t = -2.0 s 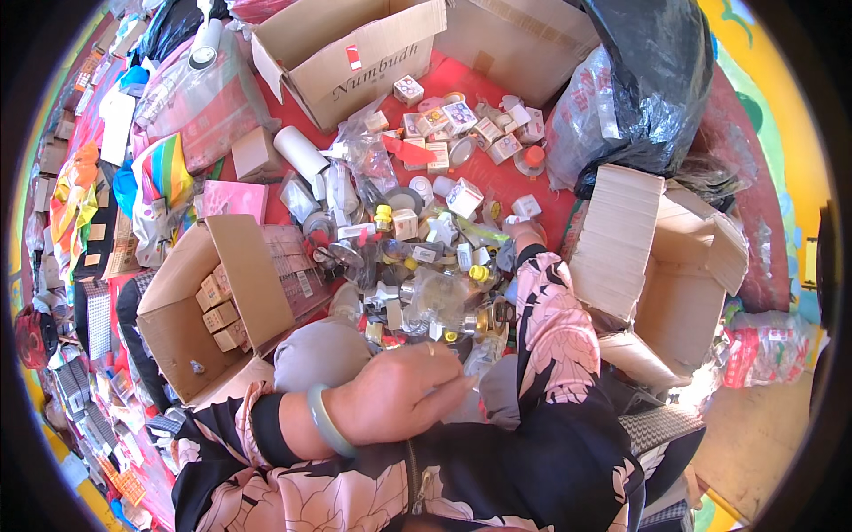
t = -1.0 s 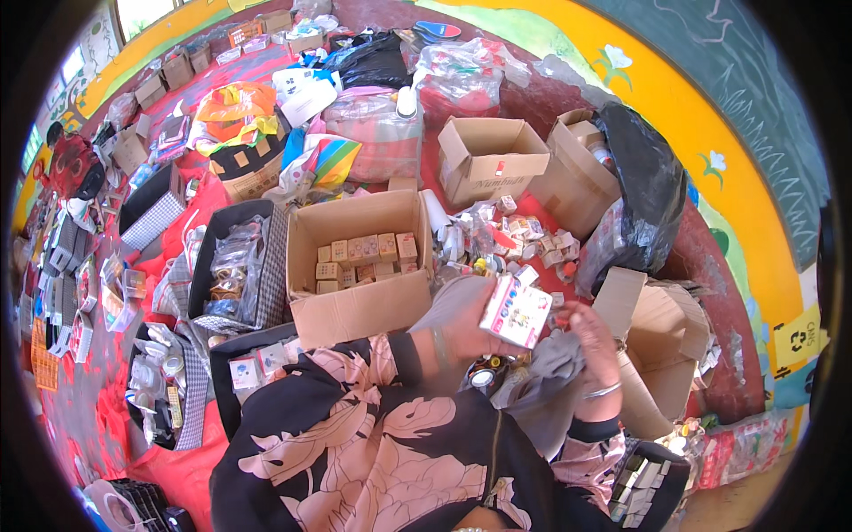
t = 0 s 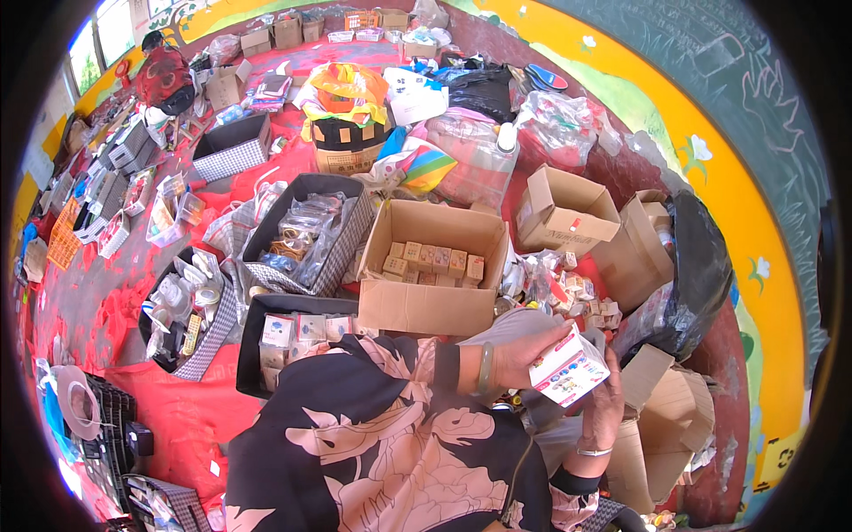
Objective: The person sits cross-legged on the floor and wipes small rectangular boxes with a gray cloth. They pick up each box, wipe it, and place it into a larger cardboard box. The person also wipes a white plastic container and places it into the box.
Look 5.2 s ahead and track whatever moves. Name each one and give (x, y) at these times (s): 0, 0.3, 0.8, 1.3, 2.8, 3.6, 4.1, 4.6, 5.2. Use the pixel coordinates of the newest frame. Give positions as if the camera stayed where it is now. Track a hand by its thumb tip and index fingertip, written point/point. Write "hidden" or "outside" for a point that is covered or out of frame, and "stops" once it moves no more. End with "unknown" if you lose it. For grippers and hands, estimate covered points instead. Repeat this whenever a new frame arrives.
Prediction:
gray cloth: (595, 343) (598, 357) (613, 391) (591, 420) (608, 414) (619, 412) (605, 411) (591, 397) (623, 404)
small white box with pink trim and colorful print: (568, 368) (571, 378) (579, 361) (611, 360) (590, 359) (592, 397) (588, 399) (584, 384) (581, 369)
left hand: (568, 325)/(593, 353) (571, 334)/(593, 364) (579, 310)/(606, 339) (611, 311)/(636, 338) (585, 315)/(613, 345) (572, 429)/(615, 374) (570, 428)/(614, 380) (592, 341)/(599, 357) (588, 340)/(600, 361)
right hand: (600, 376)/(608, 347) (606, 383)/(603, 373) (641, 395)/(648, 392) (618, 415)/(622, 395) (612, 394)/(618, 382) (598, 391)/(616, 368) (601, 380)/(608, 364) (576, 379)/(603, 360) (642, 386)/(641, 373)

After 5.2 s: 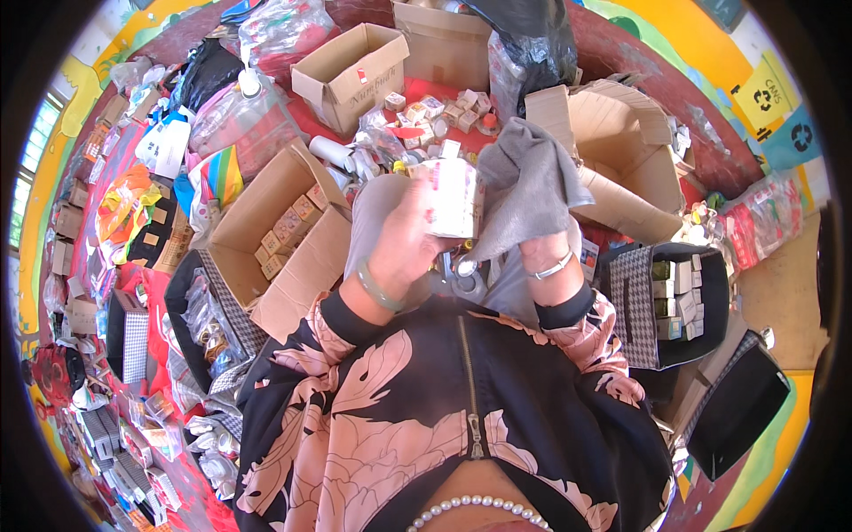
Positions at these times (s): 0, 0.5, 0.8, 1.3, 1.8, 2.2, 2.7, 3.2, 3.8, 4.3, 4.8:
gray cloth: (530, 184) (513, 212) (534, 207) (525, 208) (512, 201) (539, 191) (522, 191) (529, 184) (574, 182) (520, 199) (509, 208)
small white box with pink trim and colorful print: (447, 198) (460, 203) (465, 202) (469, 217) (452, 192) (481, 211) (460, 204) (451, 195) (432, 185) (465, 209) (459, 230)
left hand: (420, 170)/(460, 170) (429, 179)/(434, 161) (430, 177)/(466, 170) (439, 190)/(475, 190) (421, 179)/(445, 177) (457, 202)/(481, 207) (446, 189)/(462, 180) (428, 185)/(460, 188) (425, 185)/(464, 185) (425, 187)/(470, 187) (435, 200)/(471, 201)
right hand: (530, 150)/(517, 137) (465, 199)/(474, 162) (488, 192)/(496, 168) (469, 213)/(480, 169) (501, 185)/(507, 159) (499, 184)/(500, 157) (480, 195)/(479, 165) (474, 192)/(476, 165) (545, 162)/(544, 143) (479, 191)/(479, 168) (465, 200)/(460, 182)

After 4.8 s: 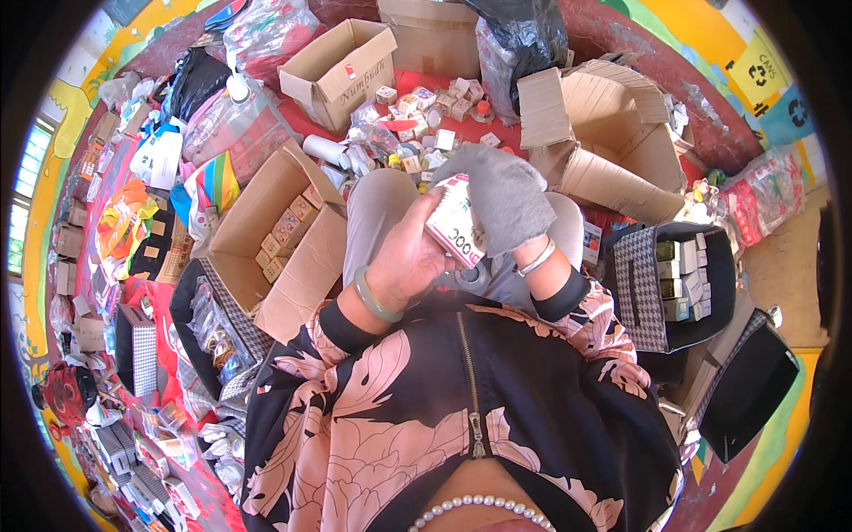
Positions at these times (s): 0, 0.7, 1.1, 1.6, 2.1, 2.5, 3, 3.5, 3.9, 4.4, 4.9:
gray cloth: (506, 196) (506, 204) (517, 183) (514, 182) (516, 179) (504, 182) (511, 189) (515, 191) (513, 190) (512, 193) (478, 161)
small white box with pink trim and colorful print: (457, 221) (419, 222) (206, 221) (273, 243) (300, 285) (294, 281) (306, 293) (311, 300) (306, 299) (312, 295) hidden
left hand: (430, 192)/(467, 190) (375, 195)/(420, 186) (178, 242)/(198, 214) (270, 244)/(264, 248) (308, 276)/(292, 294) (295, 259)/(286, 281) (309, 290)/(295, 298) (318, 294)/(292, 301) (309, 291)/(293, 302) (311, 301)/(302, 309) (278, 282)/(273, 283)
right hand: (460, 191)/(455, 172) (480, 168)/(468, 164) (515, 154)/(501, 150) (495, 154)/(493, 153) (496, 167)/(494, 165) (472, 188)/(471, 184) (489, 185)/(488, 181) (498, 182)/(497, 177) (495, 182)/(492, 176) (493, 183)/(490, 176) (457, 172)/(445, 153)

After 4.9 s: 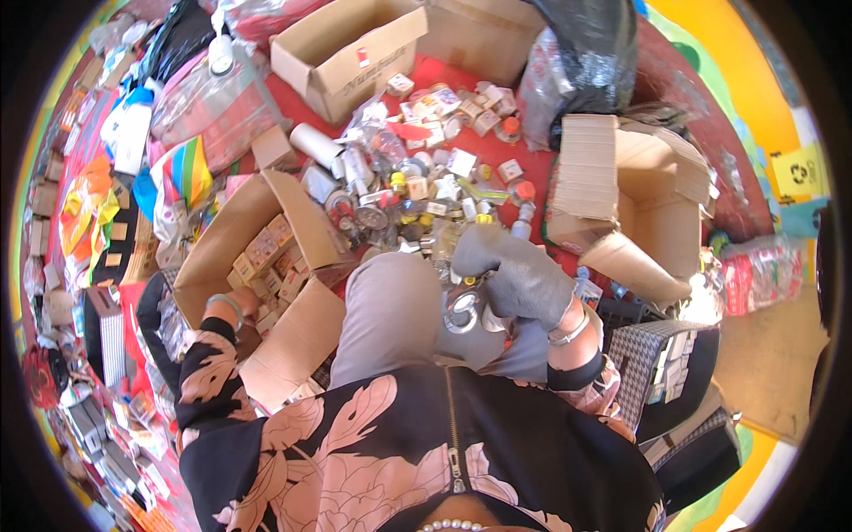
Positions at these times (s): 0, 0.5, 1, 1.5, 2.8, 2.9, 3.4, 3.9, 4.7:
gray cloth: (516, 270) (618, 259) (600, 237) (605, 244) (563, 159) (549, 169) (563, 174) (573, 187) (566, 220)
small white box with purple pictures and colored dots: (461, 162) (461, 162) (480, 148) (503, 132) (514, 154) (510, 158) (529, 186) (531, 181) (535, 174)
left hand: (255, 317)/(248, 315) (419, 170)/(413, 167) (474, 173)/(451, 146) (491, 127)/(493, 121) (531, 148)/(512, 120) (530, 157)/(505, 121) (516, 197)/(545, 133) (535, 177)/(534, 136) (531, 162)/(517, 112)
right hand: (486, 276)/(477, 247) (582, 254)/(588, 233) (572, 238)/(573, 220) (581, 237)/(583, 221) (512, 152)/(517, 136) (507, 146)/(514, 126) (519, 145)/(520, 131) (529, 178)/(541, 131) (593, 146)/(549, 128)

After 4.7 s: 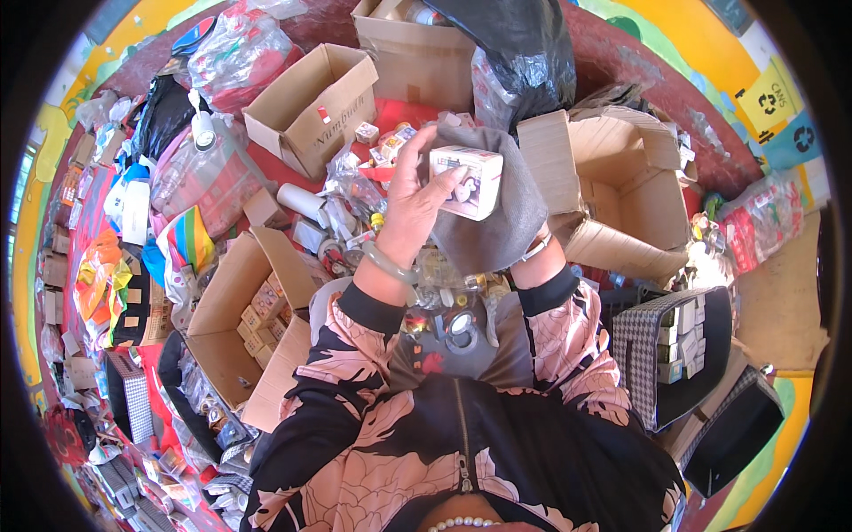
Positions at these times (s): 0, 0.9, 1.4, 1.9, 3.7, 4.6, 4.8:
gray cloth: (499, 213) (522, 179) (513, 188) (500, 189) (521, 186) (511, 203) (523, 201)
small white box with purple pictures and colored dots: (466, 181) (453, 179) (476, 188) (454, 181) (463, 203) (474, 176) (481, 179)
left hand: (458, 171)/(439, 131) (453, 176)/(437, 140) (488, 213)/(474, 155) (450, 167)/(456, 148) (433, 160)/(459, 163) (466, 168)/(467, 157) (481, 184)/(473, 159)
right hand: (507, 140)/(462, 137) (486, 162)/(491, 140) (475, 172)/(473, 157) (476, 189)/(474, 153) (510, 165)/(503, 150) (486, 167)/(483, 147) (504, 160)/(495, 147)

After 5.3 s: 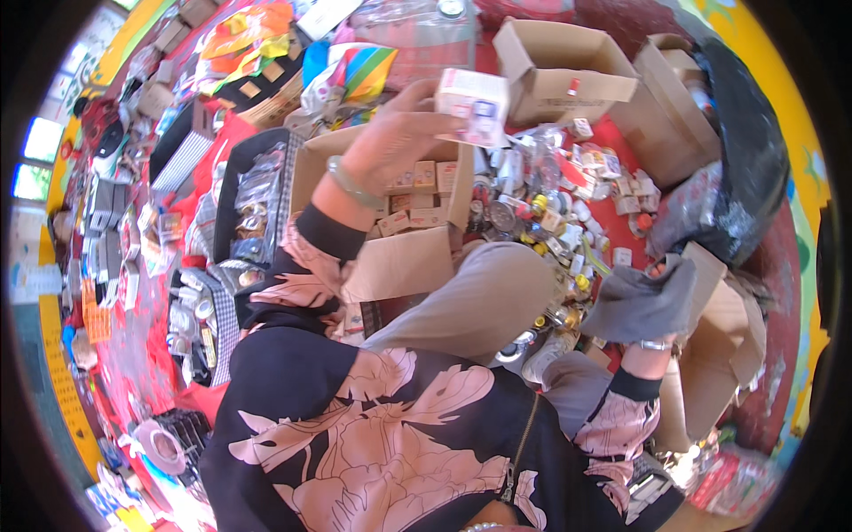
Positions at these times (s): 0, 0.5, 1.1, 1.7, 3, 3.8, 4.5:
gray cloth: (646, 299) (630, 312) (613, 296) (619, 303) (651, 355) (676, 343) (685, 293)
small white box with purple pictures and colored dots: (471, 108) (365, 189) (395, 212) (379, 203) hidden hidden hidden
small white box with purple picture: (617, 168) (617, 168) (617, 168) (617, 168) (617, 168) (617, 168) (604, 194)
left hand: (459, 118)/(465, 89) (363, 194)/(344, 184) (400, 218)/(378, 213) (387, 209)/(368, 206) (446, 146)/(442, 152) (592, 174)/(583, 161) (593, 203)/(592, 184)
right hand: (677, 269)/(669, 269) (650, 276)/(646, 277) (634, 252)/(629, 263) (616, 275)/(624, 277) (640, 331)/(666, 311) (654, 333)/(665, 323) (662, 282)/(674, 283)

